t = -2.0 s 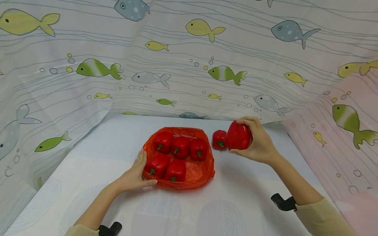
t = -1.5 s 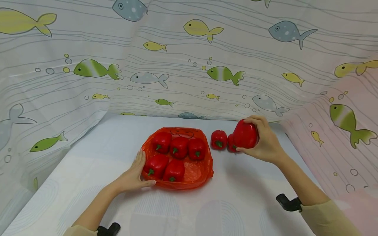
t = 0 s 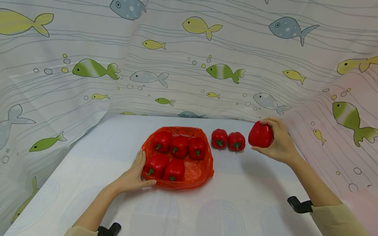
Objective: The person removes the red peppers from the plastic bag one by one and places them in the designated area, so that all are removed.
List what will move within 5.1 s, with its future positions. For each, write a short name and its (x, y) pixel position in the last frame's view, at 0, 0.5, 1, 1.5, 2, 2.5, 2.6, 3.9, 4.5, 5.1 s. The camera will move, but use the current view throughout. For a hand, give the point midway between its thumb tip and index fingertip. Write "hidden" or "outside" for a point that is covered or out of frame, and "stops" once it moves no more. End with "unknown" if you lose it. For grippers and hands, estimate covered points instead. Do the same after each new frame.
red bell pepper: (260, 134) (262, 138) (255, 144) stops
right hand: (256, 136) (257, 138) (252, 143) (249, 147) (249, 144) (251, 144) (251, 144) (231, 136) (216, 137) (203, 139)

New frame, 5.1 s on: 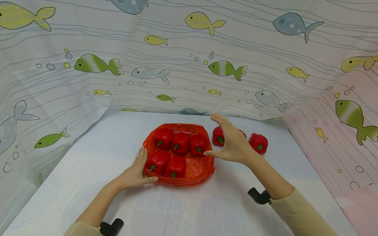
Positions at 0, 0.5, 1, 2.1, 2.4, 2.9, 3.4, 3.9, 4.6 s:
red bell pepper: (175, 167) (175, 167) (175, 167) (175, 167) (175, 164) (177, 161) (184, 157) (192, 154) (208, 149)
right hand: (204, 136) (191, 139) (181, 145) (169, 160) (169, 163) (171, 161) (178, 157) (186, 154) (204, 149)

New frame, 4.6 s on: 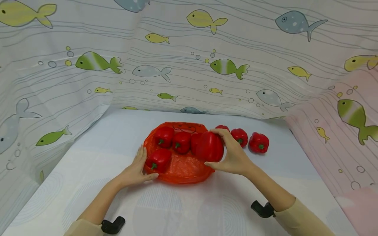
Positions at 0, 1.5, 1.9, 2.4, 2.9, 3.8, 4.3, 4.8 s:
red bell pepper: (210, 147) (236, 139) (241, 140) (240, 144) (235, 156) (226, 157) stops
right hand: (205, 148) (234, 140) (238, 141) (237, 145) (230, 156) (220, 155) (219, 154) (223, 155)

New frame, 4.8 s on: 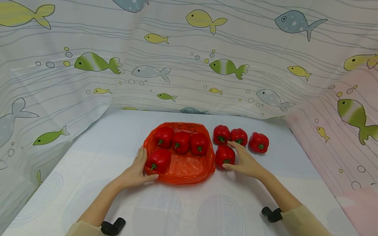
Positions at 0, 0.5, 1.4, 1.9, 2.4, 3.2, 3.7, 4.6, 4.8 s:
right hand: (223, 155) (226, 149) (216, 143) (206, 141) (193, 141) (165, 151) (153, 153) (157, 157) (157, 156)

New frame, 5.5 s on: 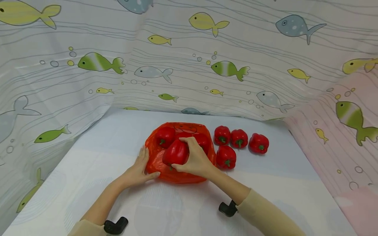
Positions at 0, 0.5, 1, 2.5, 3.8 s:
red bell pepper: (175, 153) (189, 146) (199, 141) (240, 145) (255, 157)
right hand: (172, 153) (186, 147) (197, 143) (239, 146) (251, 158)

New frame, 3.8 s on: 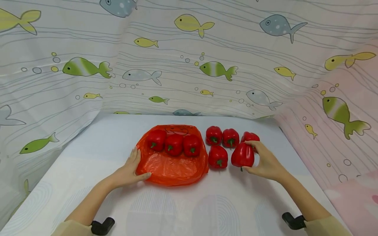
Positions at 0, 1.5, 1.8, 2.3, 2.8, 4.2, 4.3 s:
red bell pepper: (243, 155) (235, 159) stops
right hand: (242, 157) (234, 155) (231, 153) (214, 152) (197, 151) (181, 139) (182, 139)

